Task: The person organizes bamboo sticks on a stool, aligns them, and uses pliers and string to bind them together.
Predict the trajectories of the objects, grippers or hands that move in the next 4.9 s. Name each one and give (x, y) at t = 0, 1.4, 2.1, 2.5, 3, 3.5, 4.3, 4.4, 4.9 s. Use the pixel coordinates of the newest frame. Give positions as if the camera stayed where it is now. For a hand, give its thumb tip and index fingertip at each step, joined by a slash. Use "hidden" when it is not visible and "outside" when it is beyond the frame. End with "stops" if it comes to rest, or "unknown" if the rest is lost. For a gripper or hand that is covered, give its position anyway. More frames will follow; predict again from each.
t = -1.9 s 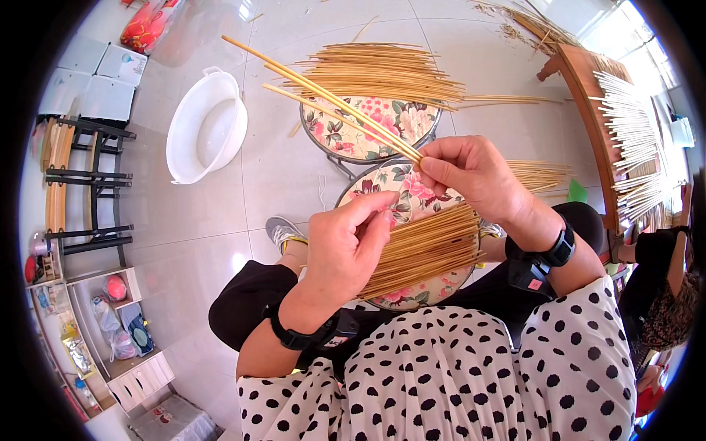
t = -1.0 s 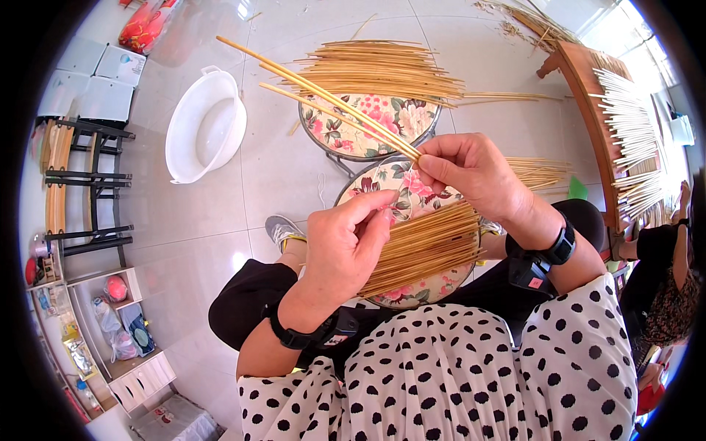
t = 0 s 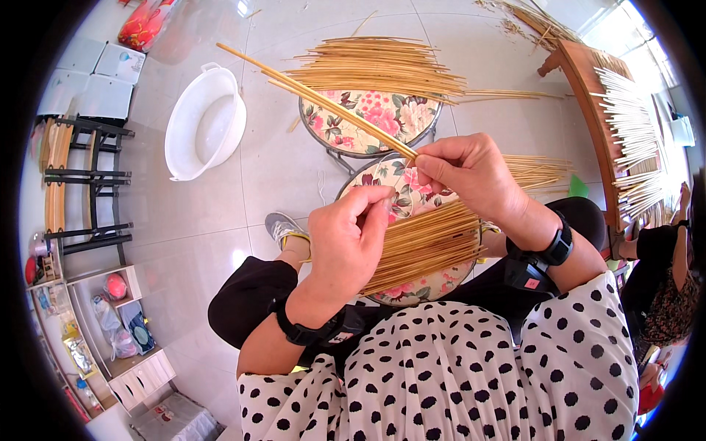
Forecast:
small bunch of bamboo sticks: (405, 151) (395, 162) (394, 160) (399, 155) (401, 145) (386, 151) (380, 180) (373, 199) (378, 185)
thin white string: (400, 179) (398, 176) (396, 177) (401, 171) (402, 162) (391, 161) (371, 166) (338, 150) (373, 170)
left hand: (383, 202)/(387, 193) (387, 186)/(390, 180) (386, 192)/(386, 187) (388, 185)/(393, 184) (392, 172)/(396, 170) (385, 160)/(385, 167) (357, 123)/(351, 132) (313, 90)/(314, 101) (281, 113)/(281, 107)
right hand: (418, 160)/(412, 166) (407, 172)/(398, 177) (407, 169)/(398, 174) (412, 167)/(410, 154) (409, 160)/(413, 147) (410, 176)/(405, 162) (400, 189)/(387, 182) (397, 201)/(387, 193) (409, 201)/(385, 179)

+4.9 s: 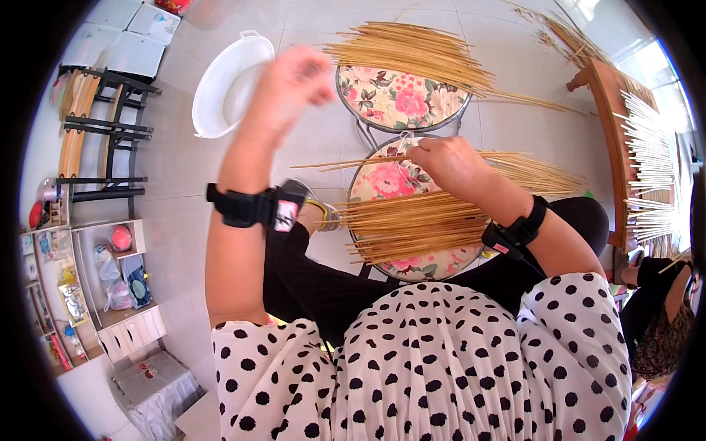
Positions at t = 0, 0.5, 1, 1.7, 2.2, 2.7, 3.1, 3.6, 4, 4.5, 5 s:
small bunch of bamboo sticks: (404, 158) (410, 152) (409, 167) (413, 162) (412, 173) (415, 176) (416, 175) (417, 176) (418, 183) hidden hidden
thin white string: (404, 138) (408, 145) (389, 126) (408, 155) (402, 143) (405, 139) (411, 150) (414, 157) stops
left hand: (327, 73)/(328, 68) (401, 150)/(398, 148) (350, 67)/(347, 65) (404, 151)/(404, 150) (380, 115)/(380, 119) (383, 107)/(381, 109) (408, 142)/(413, 136) (406, 152)/(406, 152) (400, 145)/(400, 146) (395, 146)/(395, 148) (393, 149)/(393, 153)
right hand: (431, 178)/(411, 152) (427, 161)/(423, 155) (432, 175)/(428, 171) (433, 176)/(429, 166) (430, 175)/(427, 174) (429, 178)/(428, 177) (429, 176)/(430, 178) (434, 179)/(431, 178) (437, 186)/(430, 181) (430, 205)/(425, 192) (423, 209)/(423, 189)

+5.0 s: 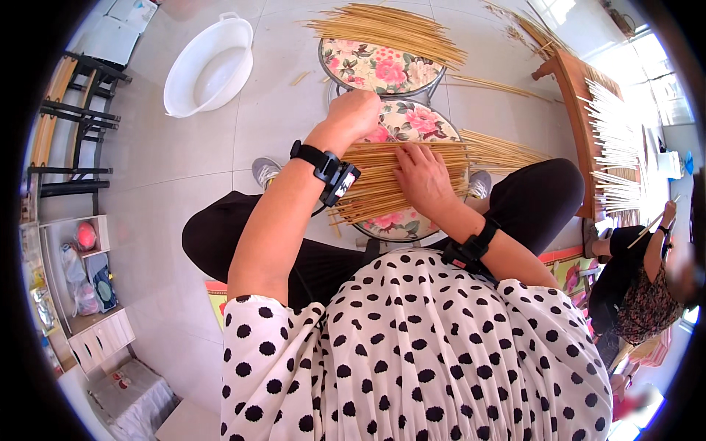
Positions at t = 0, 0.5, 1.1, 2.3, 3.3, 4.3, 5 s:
thin white string: (385, 126) (384, 123) (387, 124) (385, 119) (363, 75) (390, 119) (390, 118)
left hand: (368, 115)/(368, 119) (370, 115)/(369, 119) (379, 108)/(377, 111) (380, 98)/(380, 90) (319, 36)/(325, 39) (388, 114)/(384, 113) (387, 113)/(384, 111)
right hand: (399, 171)/(399, 151) (384, 175)/(393, 142) (381, 187)/(393, 145) (430, 136)/(446, 100) (429, 124)/(425, 115) (402, 53)/(404, 54) (400, 54)/(405, 55)

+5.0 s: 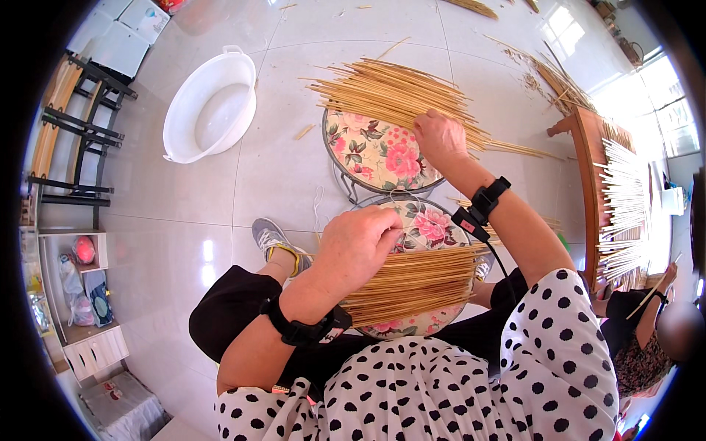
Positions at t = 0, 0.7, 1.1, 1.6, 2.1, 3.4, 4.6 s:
small bunch of bamboo sticks: hidden (405, 133) (405, 136) (413, 145) (421, 212) (430, 192) (405, 234)
left hand: (396, 232)/(393, 228) (396, 232)/(393, 228) (397, 229)/(390, 228) (393, 216)/(395, 205) (397, 218)/(396, 213) (382, 208)/(382, 210) (391, 235)/(389, 231)
right hand: (416, 128)/(420, 129) (411, 137)/(416, 135) (416, 138)/(418, 137) (422, 149)/(424, 148) (453, 206)/(456, 199) (463, 202)/(455, 224) (416, 238)/(419, 235)

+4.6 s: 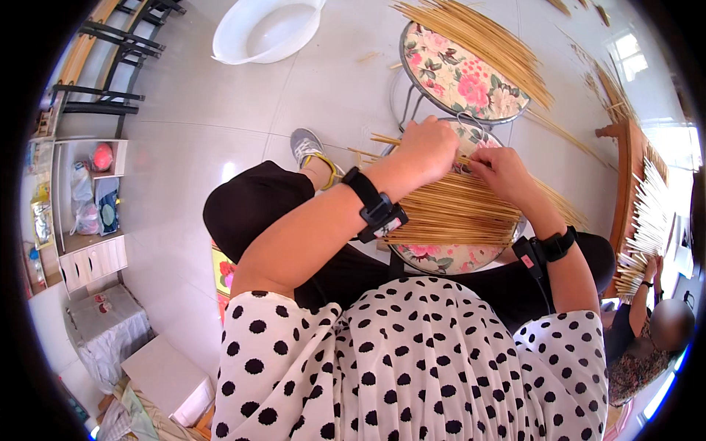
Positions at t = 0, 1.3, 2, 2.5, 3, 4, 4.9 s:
small bunch of bamboo sticks: (461, 160) (455, 162) (453, 162) (460, 153) (458, 154) (460, 173) (454, 174)
thin white string: hidden (472, 142) (455, 151) (435, 159) (437, 157) (452, 159) (488, 171)
mat of bound bamboo sticks: (452, 209) (452, 209) (452, 209) (446, 209) (443, 217) (445, 223) (447, 233)
left hand: (448, 157)/(446, 153) (432, 160)/(427, 157) (435, 158)/(435, 154) (435, 145)/(435, 141) (436, 146)/(428, 143) (435, 165)/(430, 161) (432, 170)/(427, 166)
right hand: (473, 165)/(474, 165) (509, 122)/(510, 124) (473, 151)/(472, 146) (464, 231)/(463, 223) (449, 247)/(446, 236) (444, 258)/(447, 251) (543, 181)/(545, 176)

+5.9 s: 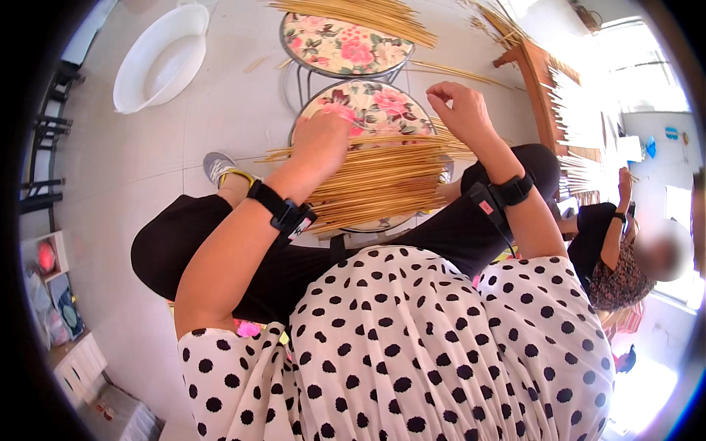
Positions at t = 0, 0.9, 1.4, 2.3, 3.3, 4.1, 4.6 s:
small bunch of bamboo sticks: (375, 139) (375, 140) (362, 134) (357, 125) (360, 61) (357, 94) (353, 99)
thin white string: (392, 123) (381, 133) (361, 125) hidden hidden hidden hidden
left hand: (340, 140)/(338, 141) (344, 136)/(345, 136) (345, 135)/(341, 133) (349, 112)/(345, 102) (337, 51)/(341, 56) (350, 79)/(354, 72) (352, 85)/(352, 82)
right hand: (432, 97)/(432, 93) (408, 128)/(406, 121) (375, 136)/(370, 124) (365, 128)/(363, 125) (370, 65)/(364, 79) (360, 130)/(357, 123) (372, 117)/(369, 111)

